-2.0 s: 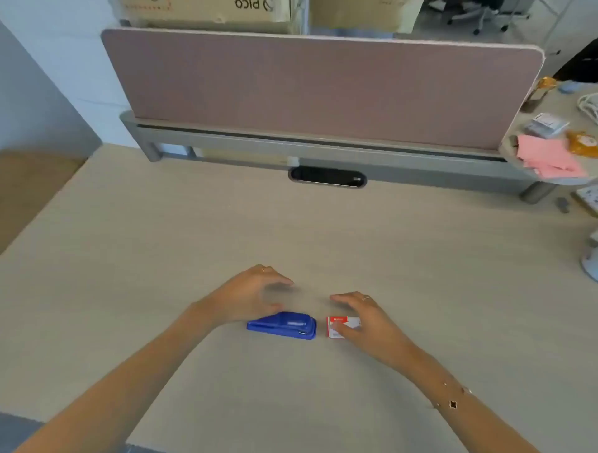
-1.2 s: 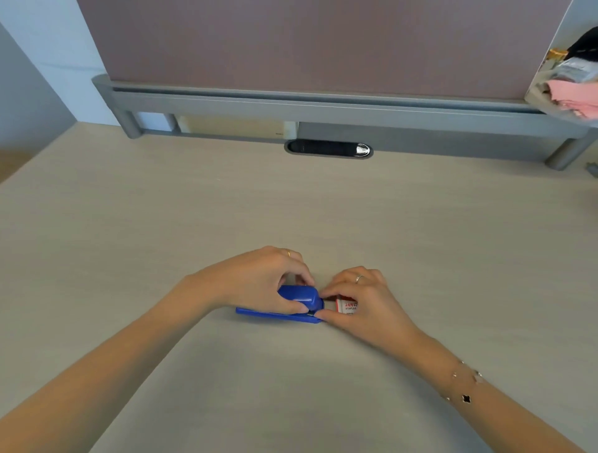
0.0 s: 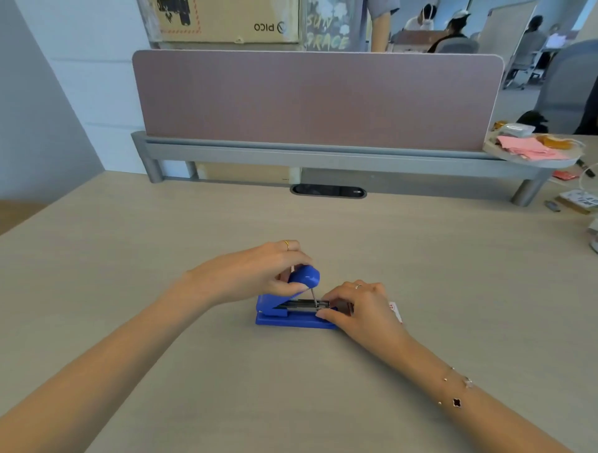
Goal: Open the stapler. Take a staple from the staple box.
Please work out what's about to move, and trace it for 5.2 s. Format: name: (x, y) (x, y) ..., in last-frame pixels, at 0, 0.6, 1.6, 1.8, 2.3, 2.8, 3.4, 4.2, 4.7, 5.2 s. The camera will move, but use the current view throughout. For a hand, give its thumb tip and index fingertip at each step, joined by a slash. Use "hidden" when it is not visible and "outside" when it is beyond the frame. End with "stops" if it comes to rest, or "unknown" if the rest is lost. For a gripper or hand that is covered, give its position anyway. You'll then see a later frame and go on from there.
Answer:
blue stapler: (297, 308) (284, 324) (282, 333) (283, 335) (292, 371) stops
red and white staple box: (394, 312) (394, 312) (394, 312) (394, 312) (394, 312) (381, 321) (392, 328) (409, 337) (417, 342) (422, 348)
left hand: (306, 284)/(313, 273) (244, 271)/(248, 256) (210, 311)/(218, 301) (210, 309)/(217, 299) (281, 321)/(280, 276) (363, 334)/(357, 302) (360, 327)/(352, 308) (360, 316)/(361, 298) (364, 313)/(359, 306) (372, 309)/(359, 303)
right hand: (317, 306)/(318, 298) (317, 305)/(318, 300) (316, 304)/(319, 300) (316, 304)/(319, 298) (338, 314)/(337, 291) (376, 322)/(376, 292) (387, 323)/(386, 298) (395, 329)/(393, 305) stops

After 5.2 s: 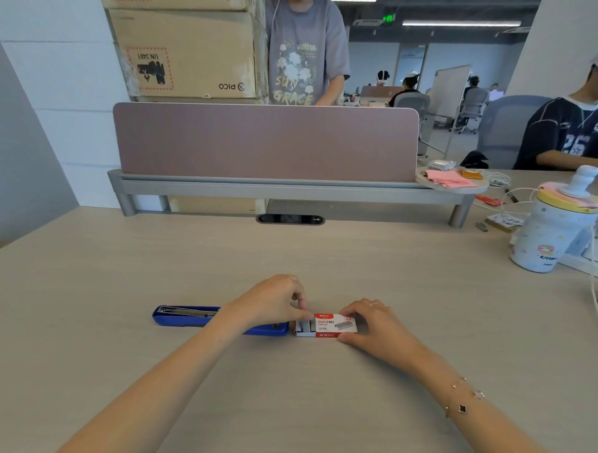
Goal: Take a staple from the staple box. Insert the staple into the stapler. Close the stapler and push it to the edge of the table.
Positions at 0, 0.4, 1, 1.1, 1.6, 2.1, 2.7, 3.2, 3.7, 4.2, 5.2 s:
blue stapler: (213, 319) (213, 319) (213, 319) (213, 319) (213, 319) (213, 319) (213, 319) (213, 319) (187, 320) (186, 320) (215, 314)
red and white staple box: (328, 325) (327, 325) (340, 321) stops
silver strip of staples: hidden (306, 320) (313, 306) (312, 307) (292, 304) (267, 310) (269, 311) stops
left hand: (315, 315)/(306, 311) (313, 308)/(303, 310) (312, 292)/(307, 301) (310, 295)/(304, 303) (292, 312)/(289, 303) (263, 313)/(262, 307) (263, 313)/(265, 310) (262, 314)/(267, 311) (181, 327)/(185, 303) (159, 316)/(167, 302) (249, 291)/(254, 271)
right hand: (336, 332)/(337, 313) (331, 335)/(336, 306) (316, 314)/(318, 306) (316, 315)/(317, 307) (297, 309)/(299, 301) (270, 307)/(270, 303) (269, 308)/(272, 305) (271, 310)/(274, 305) (275, 327)/(279, 308) (273, 325)/(277, 314) (276, 323)/(276, 314)

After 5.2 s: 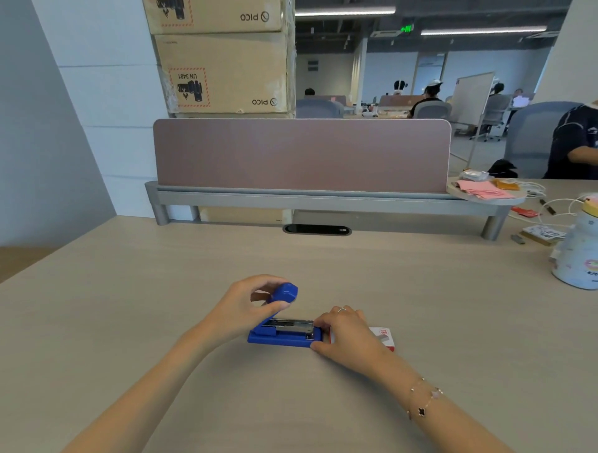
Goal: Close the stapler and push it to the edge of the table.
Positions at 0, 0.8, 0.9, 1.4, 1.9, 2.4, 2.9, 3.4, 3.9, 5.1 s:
blue stapler: (280, 327) (293, 327) (293, 327) (286, 327) (288, 329) (287, 329) (286, 328) (285, 327) (303, 290) (331, 235)
left hand: (286, 302)/(290, 282) (297, 326)/(306, 308) (297, 325)/(305, 307) (278, 327)/(285, 314) (278, 330)/(288, 319) (278, 328)/(285, 316) (262, 333)/(265, 321) (262, 331)/(266, 320) (283, 291)/(287, 282) (316, 238)/(316, 233)
right hand: (311, 335)/(310, 326) (310, 335)/(313, 327) (310, 335)/(313, 327) (302, 319)/(302, 307) (304, 323)/(304, 311) (304, 322)/(303, 310) (303, 342)/(306, 320) (303, 342)/(319, 337) (322, 298)/(322, 288) (346, 240)/(350, 237)

